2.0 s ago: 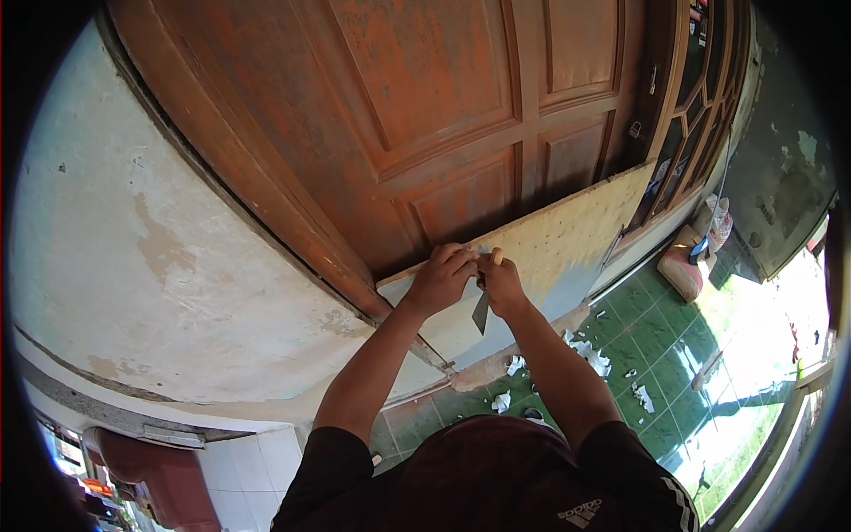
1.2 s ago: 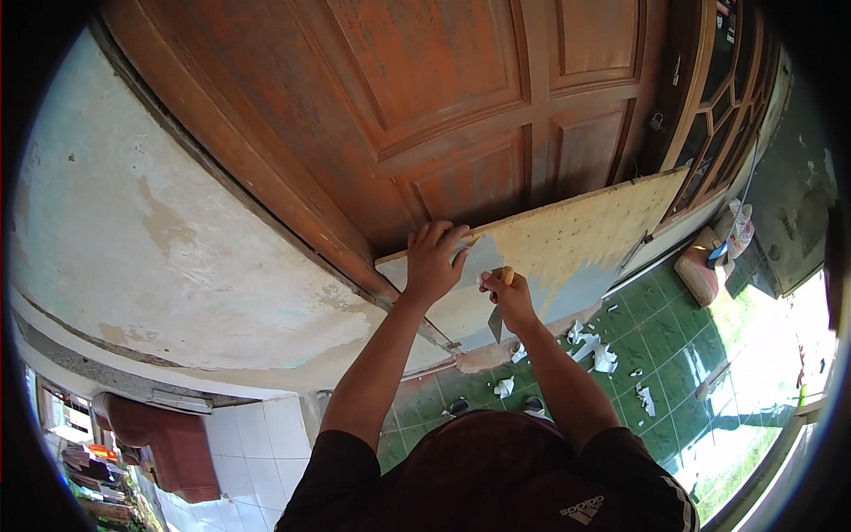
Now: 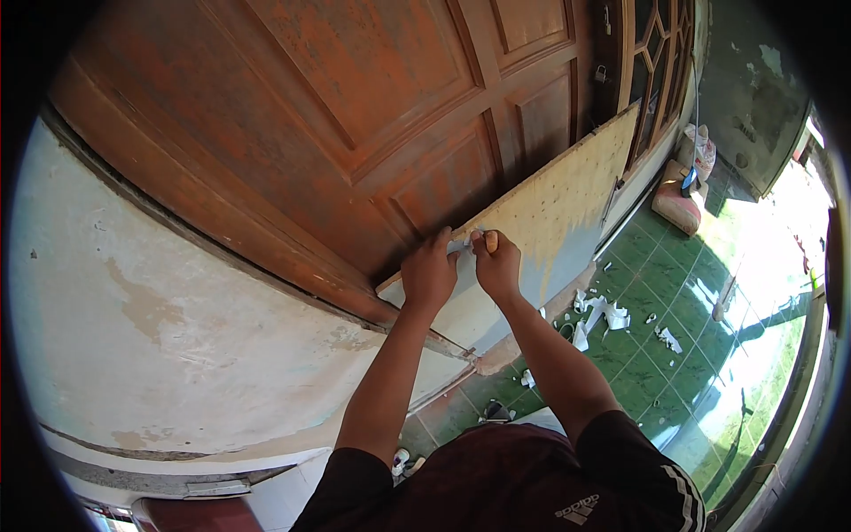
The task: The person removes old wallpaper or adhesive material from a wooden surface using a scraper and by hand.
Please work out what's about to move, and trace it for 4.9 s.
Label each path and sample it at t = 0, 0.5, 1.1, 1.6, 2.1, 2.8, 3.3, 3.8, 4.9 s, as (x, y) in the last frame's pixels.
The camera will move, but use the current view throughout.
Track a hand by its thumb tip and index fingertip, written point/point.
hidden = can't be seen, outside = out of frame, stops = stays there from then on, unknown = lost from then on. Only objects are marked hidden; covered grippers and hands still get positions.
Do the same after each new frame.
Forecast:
scraper with wooden handle: (492, 249) (515, 281) (526, 311) (549, 342) (567, 363) (592, 401) (643, 461) (648, 393) (502, 195)
long narrow wallpaper strip: (475, 237) (490, 256) (500, 274) (515, 299) (528, 315) (549, 343) (603, 427) (625, 419) hidden
left hand: (456, 255)/(446, 229) (456, 255)/(445, 228) (457, 254)/(445, 229) (457, 252)/(447, 229) (457, 253)/(446, 231) (457, 252)/(444, 229) (456, 249)/(443, 226) (446, 248)/(449, 241) (470, 292)/(471, 282)
right hand: (472, 235)/(478, 243) (500, 266)/(501, 277) (514, 297)/(512, 306) (535, 333)/(535, 342) (552, 356)/(551, 364) (582, 396)/(582, 403) (637, 459)/(639, 459) (644, 390)/(645, 394) (476, 212)/(487, 198)

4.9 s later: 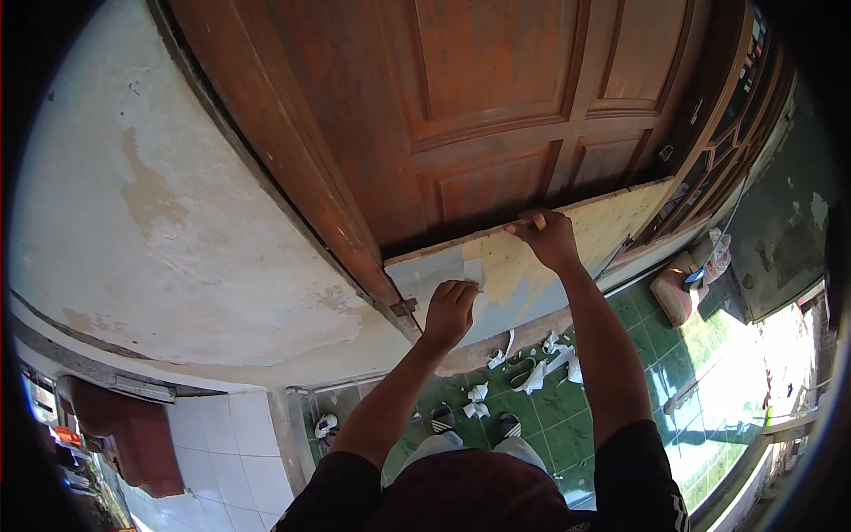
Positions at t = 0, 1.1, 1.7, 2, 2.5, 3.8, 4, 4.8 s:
curled wallpaper strip: (472, 274) (431, 489) (559, 358) hidden hidden hidden hidden hidden
left hand: (471, 299)/(476, 291) (438, 505)/(434, 502) (576, 375)/(572, 362) (512, 297)/(500, 279) (460, 265)/(461, 247) (454, 247)/(457, 260) (451, 255)/(456, 265) (453, 259)/(443, 276)

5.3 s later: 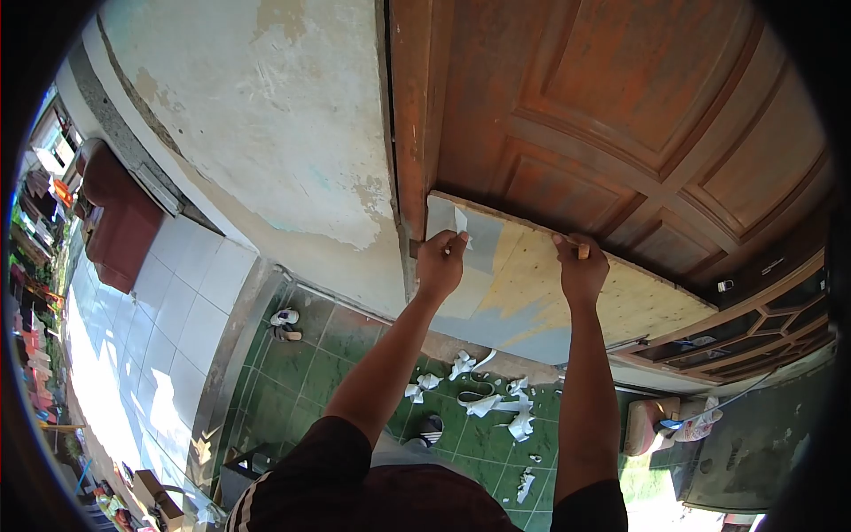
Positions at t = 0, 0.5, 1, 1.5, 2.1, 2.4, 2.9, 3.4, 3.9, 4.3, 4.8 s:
small wallpaper scrap: (461, 225) (439, 299) hidden hidden hidden hidden hidden hidden hidden hidden hidden
small wallpaper scrap: hidden hidden hidden hidden (441, 229) (445, 309) hidden hidden hidden hidden hidden
wide wallpaper sheet: (475, 263) (475, 263) (475, 263) (475, 263) (475, 263) (475, 263) (482, 242) (484, 247) (489, 247) (488, 249) (486, 259)
left hand: (465, 234)/(462, 249) (447, 302)/(443, 302) (431, 210)/(436, 189) (431, 210)/(435, 205) (446, 241)/(446, 239) (459, 310)/(451, 303) (444, 212)/(446, 224) (448, 236)/(447, 237) (450, 256)/(449, 255) (449, 264)/(450, 260) (447, 277)/(451, 275)

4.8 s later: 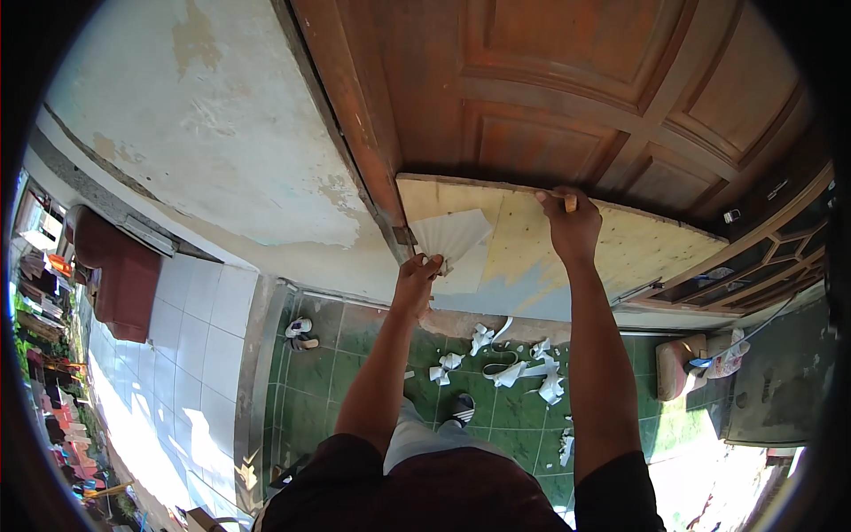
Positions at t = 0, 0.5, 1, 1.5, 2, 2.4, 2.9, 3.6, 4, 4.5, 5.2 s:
scraper with wooden handle: (570, 203) (574, 203) (574, 202) (573, 202) (574, 202) (574, 201) (574, 202) (531, 242) (525, 222) (435, 332) (526, 375)
wide wallpaper sheet: (452, 238) (449, 246) (447, 260) (453, 271) (457, 284) (458, 291) (448, 337) (347, 430) (399, 372) (415, 351) (499, 391)
left hand: (437, 257)/(440, 255) (435, 269)/(439, 268) (434, 285)/(435, 293) (445, 308)/(446, 307) (447, 329)/(448, 331) (451, 337)/(450, 341) (429, 396)/(428, 401) (342, 421)/(339, 416) (384, 368)/(373, 365) (432, 320)/(422, 319) (443, 273)/(444, 267)
right hand: (541, 195)/(554, 195) (540, 193)/(553, 196) (540, 191)/(553, 195) (540, 192)/(551, 195) (540, 192)/(552, 194) (538, 193)/(554, 195) (539, 192)/(553, 194) (511, 222)/(530, 212) (524, 207)/(530, 204) (422, 339)/(428, 314) (522, 365)/(524, 383)

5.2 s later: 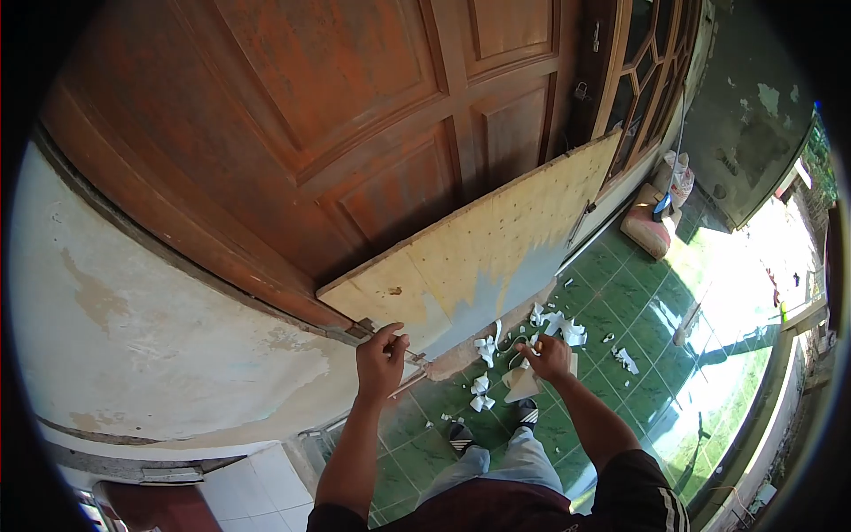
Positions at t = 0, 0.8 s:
left hand: (407, 337)/(404, 331) (530, 334)/(513, 339)
right hand: (526, 345)/(540, 354) (593, 325)/(595, 329)

